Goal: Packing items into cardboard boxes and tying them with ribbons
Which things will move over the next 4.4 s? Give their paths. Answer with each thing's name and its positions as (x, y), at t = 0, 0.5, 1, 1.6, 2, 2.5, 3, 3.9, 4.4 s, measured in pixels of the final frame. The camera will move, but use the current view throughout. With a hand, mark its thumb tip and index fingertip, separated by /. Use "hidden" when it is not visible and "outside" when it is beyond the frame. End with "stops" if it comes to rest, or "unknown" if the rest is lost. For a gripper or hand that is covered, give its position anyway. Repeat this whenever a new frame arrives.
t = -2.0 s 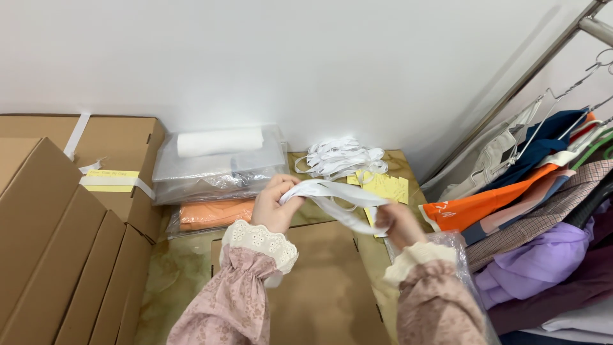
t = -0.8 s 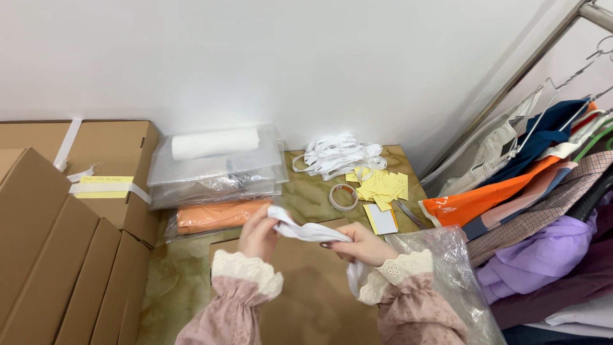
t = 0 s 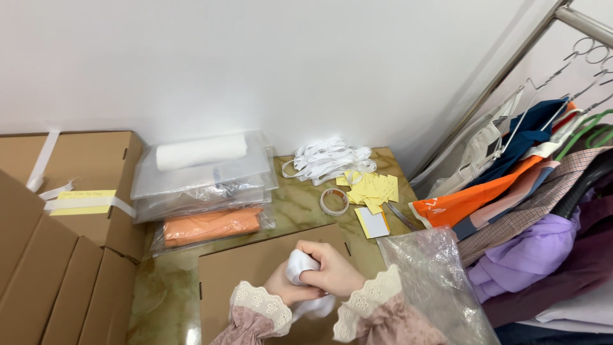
white ribbon: (303, 270) (309, 256) (321, 241) (332, 133) (327, 142) (321, 135) hidden hidden hidden
brown cardboard mailer box: (283, 297) (283, 297) (283, 297) (283, 297) (283, 297) (283, 297) (283, 297) (286, 286) (298, 327)
left hand: (323, 295)/(318, 262) (315, 275)/(314, 278) (318, 256)/(313, 255) (288, 240)/(270, 226) (284, 245)/(271, 235) (286, 248)/(274, 238) (284, 237)/(270, 227) (224, 341)/(202, 335) outside
right hand: (302, 278)/(302, 271) (321, 264)/(314, 237) (316, 234)/(322, 240) (323, 133)/(326, 137) (323, 145)/(327, 142) (318, 140)/(326, 127) (316, 146)/(319, 136) (352, 298)/(362, 282) (367, 302)/(374, 293)

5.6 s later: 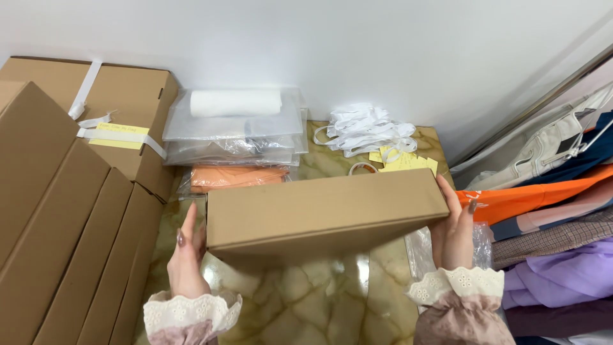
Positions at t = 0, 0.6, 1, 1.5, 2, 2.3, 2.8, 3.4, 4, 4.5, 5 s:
brown cardboard mailer box: (324, 218) (323, 278) (317, 284) (310, 283) (314, 286) (326, 299) (337, 318) outside (354, 297) (347, 237) (371, 227)
left hand: (183, 223)/(190, 210) (169, 330)/(184, 290) outside/(209, 328) outside/(220, 331) outside outside outside outside (252, 273)/(248, 268) (250, 223)/(246, 231) (306, 168)/(296, 173)
right hand: (476, 205)/(440, 179) (457, 275)/(449, 249) (431, 320)/(427, 298) (398, 329)/(405, 319) (399, 337)/(406, 337) outside outside outside/(511, 333) (501, 285)/(557, 264) (446, 237)/(453, 251) (484, 224)/(486, 234)

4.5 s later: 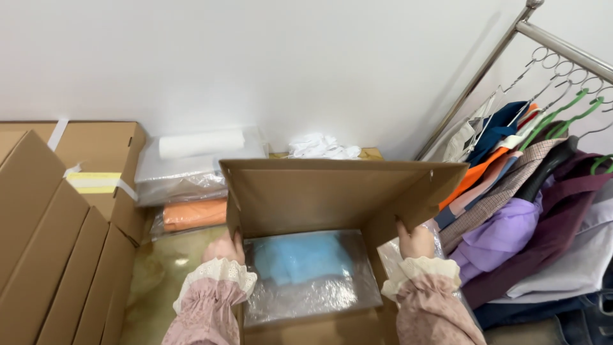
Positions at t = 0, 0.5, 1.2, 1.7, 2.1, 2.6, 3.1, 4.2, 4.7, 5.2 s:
brown cardboard mailer box: (321, 235) (339, 225) (331, 221) (328, 218) (328, 218) (328, 218) (328, 218) (328, 218) (328, 218) (329, 198)
light blue garment in clear plastic bag: (308, 273) (308, 273) (308, 273) (318, 267) (319, 278) (327, 277) (312, 239) (198, 136) (202, 143) (197, 147)
left hand: (237, 232)/(234, 242) (278, 182)/(270, 189) (276, 196)/(274, 195) (287, 252)/(274, 236) (288, 259)/(264, 256) (288, 261)/(280, 265) (254, 235)/(252, 238) (189, 127)/(173, 108) (197, 135)/(179, 120) (291, 153)/(280, 138)
right hand: (398, 221)/(406, 233) (423, 206)/(426, 214) (396, 214)/(401, 205) (368, 265)/(380, 247) (359, 268)/(379, 271) (360, 269)/(365, 274) (353, 224)/(353, 223) (200, 122)/(210, 100) (223, 132)/(230, 115) (384, 173)/(408, 159)

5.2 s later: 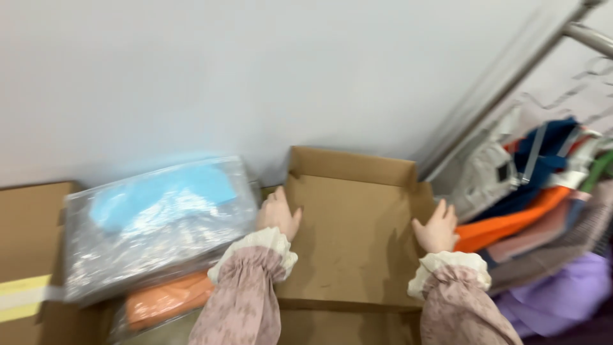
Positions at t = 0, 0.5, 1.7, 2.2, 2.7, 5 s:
brown cardboard mailer box: (352, 268) (360, 274) outside outside outside outside
left hand: (298, 212)/(280, 191) (280, 222)/(278, 226) outside outside outside outside
right hand: (412, 220)/(441, 201) (443, 230)/(441, 232) outside unknown

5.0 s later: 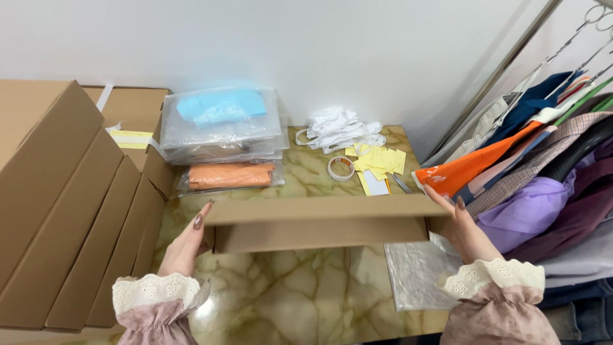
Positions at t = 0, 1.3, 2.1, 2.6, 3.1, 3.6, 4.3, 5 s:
brown cardboard mailer box: (321, 222) (314, 207) (315, 212) (315, 210) (314, 212) (322, 242) (290, 247) (288, 243)
left hand: (202, 214)/(207, 201) (218, 191)/(218, 201) (227, 173)/(215, 167) (296, 187)/(292, 168) (258, 184)/(244, 173) (249, 237)/(236, 211) (245, 289)/(226, 266) (253, 259)/(233, 237)
right hand: (463, 193)/(429, 182) (418, 173)/(427, 191) (414, 177)/(399, 170) (317, 189)/(310, 169) (365, 178)/(380, 165) (394, 227)/(408, 202) (346, 269)/(358, 247) (327, 238)/(348, 216)

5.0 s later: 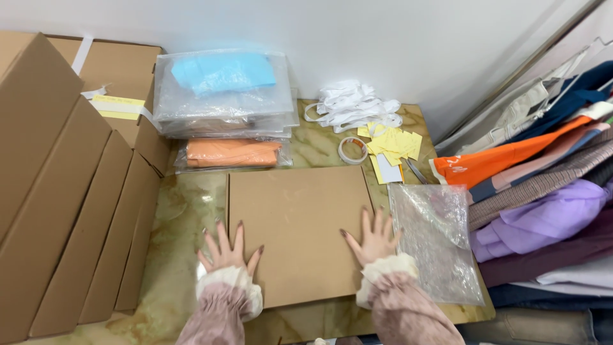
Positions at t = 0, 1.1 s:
brown cardboard mailer box: (300, 235) (326, 259)
left hand: (261, 250)/(240, 225) (247, 318)/(225, 278)
right hand: (343, 231)/(366, 208) (420, 271)/(411, 254)

